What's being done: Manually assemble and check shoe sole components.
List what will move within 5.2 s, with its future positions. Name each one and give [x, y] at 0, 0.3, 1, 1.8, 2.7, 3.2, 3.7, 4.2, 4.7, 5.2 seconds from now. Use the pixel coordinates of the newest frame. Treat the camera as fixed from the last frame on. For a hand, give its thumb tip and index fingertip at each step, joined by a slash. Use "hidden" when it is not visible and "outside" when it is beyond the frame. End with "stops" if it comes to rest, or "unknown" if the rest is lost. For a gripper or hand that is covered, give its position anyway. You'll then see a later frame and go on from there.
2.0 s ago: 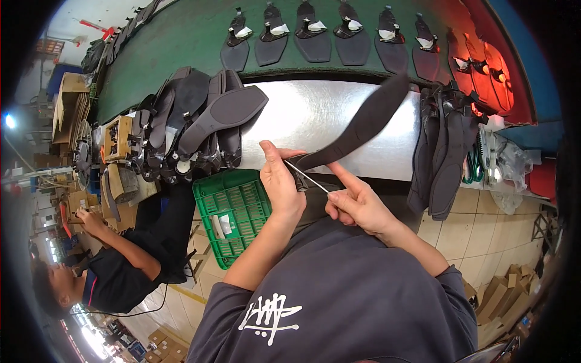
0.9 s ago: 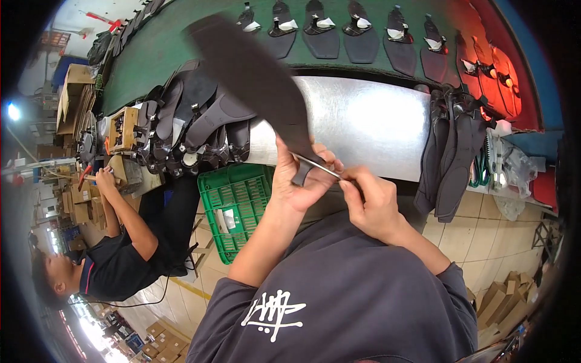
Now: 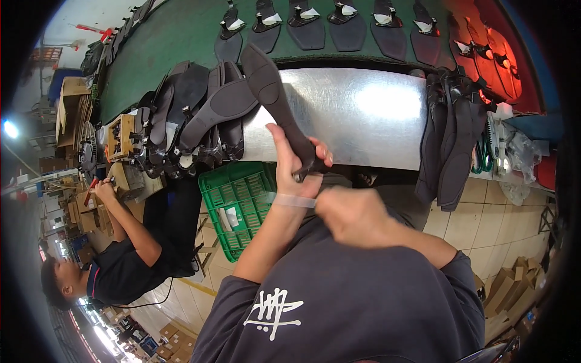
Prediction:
metal awl with wooden handle: [313, 203] [348, 149] [369, 129] [367, 138] [391, 96] [398, 109] [420, 122] stops
black heeled shoe sole: [280, 107] [306, 111] [291, 97] [240, 95] hidden hidden hidden hidden hidden hidden
black heeled shoe sole: [229, 36] [229, 36] [229, 36] [229, 36] [229, 36] [216, 4] [328, 105] [361, 151] [351, 169] [351, 170]
left hand: [263, 128]/[309, 141] [295, 124]/[325, 139] [323, 148]/[327, 123] [296, 152]/[292, 117] [216, 26]/[195, 23] [222, 16]/[219, 9] [309, 86]/[311, 72] [318, 157]/[322, 133] [315, 169]/[317, 140] [316, 171]/[316, 142]
right hand: [325, 211]/[328, 211] [343, 174]/[339, 149] [371, 155]/[358, 128] [373, 146]/[359, 115] [398, 109]/[392, 92] [408, 126]/[398, 104] [394, 128]/[399, 101] [377, 182]/[388, 152] [361, 189]/[358, 155] [362, 191]/[359, 158]

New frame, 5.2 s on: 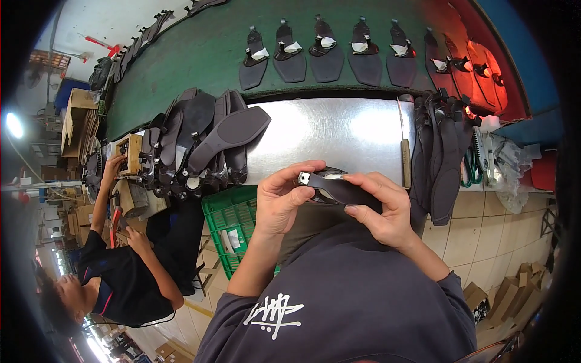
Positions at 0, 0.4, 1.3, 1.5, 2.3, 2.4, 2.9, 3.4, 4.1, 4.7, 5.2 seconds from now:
metal awl with wooden handle: [405, 143] [405, 143] [405, 143] [405, 143] [405, 143] [405, 143] [405, 143] [405, 143] [405, 143] [407, 135] [361, 183]
black heeled shoe sole: [343, 191] [345, 194] [340, 199] [345, 194] [341, 195] [341, 195] [342, 193] [337, 200] [333, 206] [304, 140] [316, 146]
left hand: [311, 192]/[311, 167] [315, 198]/[315, 171] [311, 208]/[326, 187] [315, 201]/[329, 179] [319, 193]/[326, 169] [320, 192]/[327, 169] [317, 191]/[327, 169] [317, 190]/[328, 175] [327, 193]/[327, 191] [261, 173]/[267, 172] [285, 173]/[296, 169]
right hand: [353, 209]/[349, 180] [354, 208]/[348, 178] [350, 211]/[344, 184] [349, 207]/[344, 179] [344, 213]/[339, 199] [344, 215]/[342, 200] [343, 210]/[343, 200] [348, 199]/[351, 189] [342, 203]/[346, 195] [394, 125]/[398, 101] [361, 184]/[348, 167]

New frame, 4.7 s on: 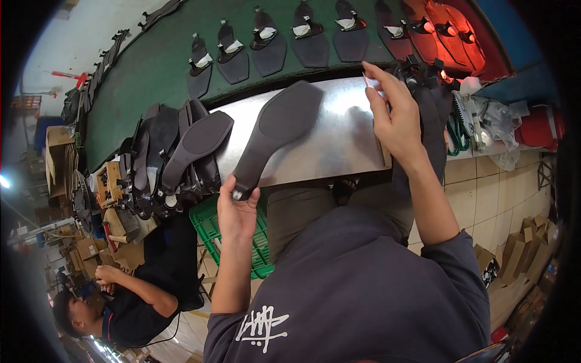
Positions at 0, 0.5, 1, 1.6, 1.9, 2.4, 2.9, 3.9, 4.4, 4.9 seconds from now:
metal awl with wooden handle: [378, 113] [341, 171] [311, 188] [318, 194] [304, 193] [294, 205] [300, 186] [293, 180] [299, 143] [352, 100]
black heeled shoe sole: [272, 134] [286, 138] [313, 132] [333, 156] [309, 158] [294, 115] [259, 136] [292, 130] [186, 122] hidden
left hand: [233, 178]/[240, 175] [258, 173]/[269, 166] [279, 165]/[289, 170] [234, 170]/[279, 177] [210, 185]/[269, 174] [221, 153]/[260, 157] [237, 156]/[276, 154] [290, 151]/[307, 148] [183, 152]/[189, 136] [136, 114]/[121, 110]
right hand: [365, 103]/[365, 76] [338, 173]/[322, 157] [321, 190]/[307, 173] [314, 193]/[302, 172] [315, 196]/[303, 192] [309, 209]/[304, 204] [312, 188]/[312, 188] [300, 189]/[292, 168] [341, 149]/[322, 128] [370, 111]/[364, 96]

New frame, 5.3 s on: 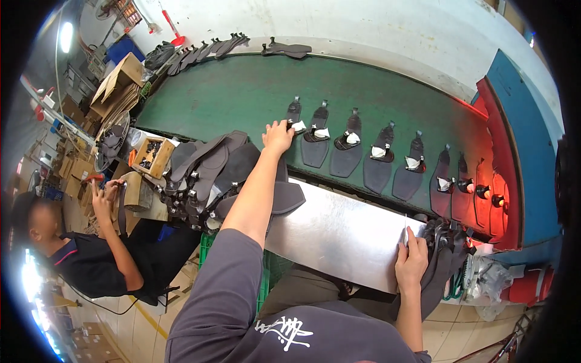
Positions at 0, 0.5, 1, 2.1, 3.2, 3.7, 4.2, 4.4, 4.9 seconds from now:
metal awl with wooden handle: [407, 238] [406, 258] stops
black heeled shoe sole: [291, 125] [278, 124] [364, 287] [343, 288] [346, 294] [345, 288] [342, 288] stops
left hand: [294, 133]/[284, 122] [300, 82]/[298, 71] [324, 275]/[331, 260] [313, 281]/[321, 262] [316, 289]/[332, 274] [319, 282]/[333, 264] [322, 279]/[333, 262] [319, 278]/[331, 261] [318, 269]/[332, 262]
right hand: [403, 247]/[410, 229] [415, 249]/[414, 239] [386, 284]/[386, 264] [343, 302]/[349, 277] [340, 302]/[343, 281] [341, 298]/[338, 290] [333, 302]/[338, 292] [333, 298]/[338, 292] [342, 293]/[349, 287]

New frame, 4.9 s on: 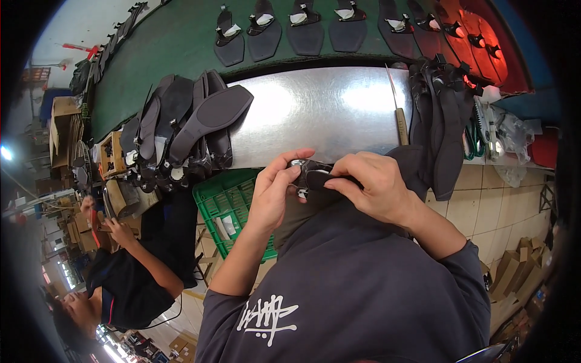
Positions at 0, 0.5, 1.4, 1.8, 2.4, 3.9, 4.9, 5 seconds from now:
metal awl with wooden handle: [399, 110] [399, 110] [383, 106] [317, 185] [318, 187] [308, 183] [312, 182] [313, 172]
black heeled shoe sole: [325, 178] [327, 184] [292, 122] [311, 117] [317, 125] [270, 104] [283, 105] [305, 97]
left hand: [294, 166]/[308, 151] [308, 175]/[317, 168] [265, 161]/[270, 147] [281, 150]/[290, 151] [256, 150]/[285, 153] [247, 130]/[282, 142] [258, 121]/[294, 125] [277, 124]/[313, 130]
right hand: [334, 184]/[340, 173] [333, 184]/[344, 181] [386, 117]/[386, 91] [327, 188]/[314, 150] [324, 188]/[313, 162] [317, 189]/[320, 188] [319, 199]/[309, 181] [316, 184]/[307, 158]

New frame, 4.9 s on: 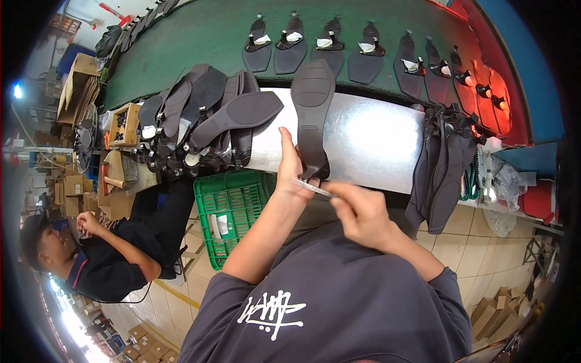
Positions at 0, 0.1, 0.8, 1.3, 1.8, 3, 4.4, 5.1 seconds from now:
metal awl with wooden handle: [327, 193] [329, 185] [381, 160] [360, 182] [356, 185] [400, 118] hidden hidden
black heeled shoe sole: [311, 120] [333, 117] [309, 131] [294, 143] [298, 137] hidden hidden hidden
black heeled shoe sole: [257, 45] [257, 45] [257, 45] [257, 45] [257, 45] [257, 45] [379, 131] [346, 132]
left hand: [285, 129]/[317, 140] [303, 135]/[333, 148] [351, 173]/[348, 138] [357, 192]/[341, 136] [349, 190]/[337, 145] [221, 36]/[197, 29] [347, 157]/[349, 137] [300, 156]/[299, 127]
right hand: [330, 210]/[326, 191] [330, 196]/[328, 171] [385, 177]/[383, 144] [365, 190]/[365, 154] [363, 191]/[360, 158] [407, 131]/[404, 115] [394, 111]/[371, 88] [361, 145]/[356, 117]

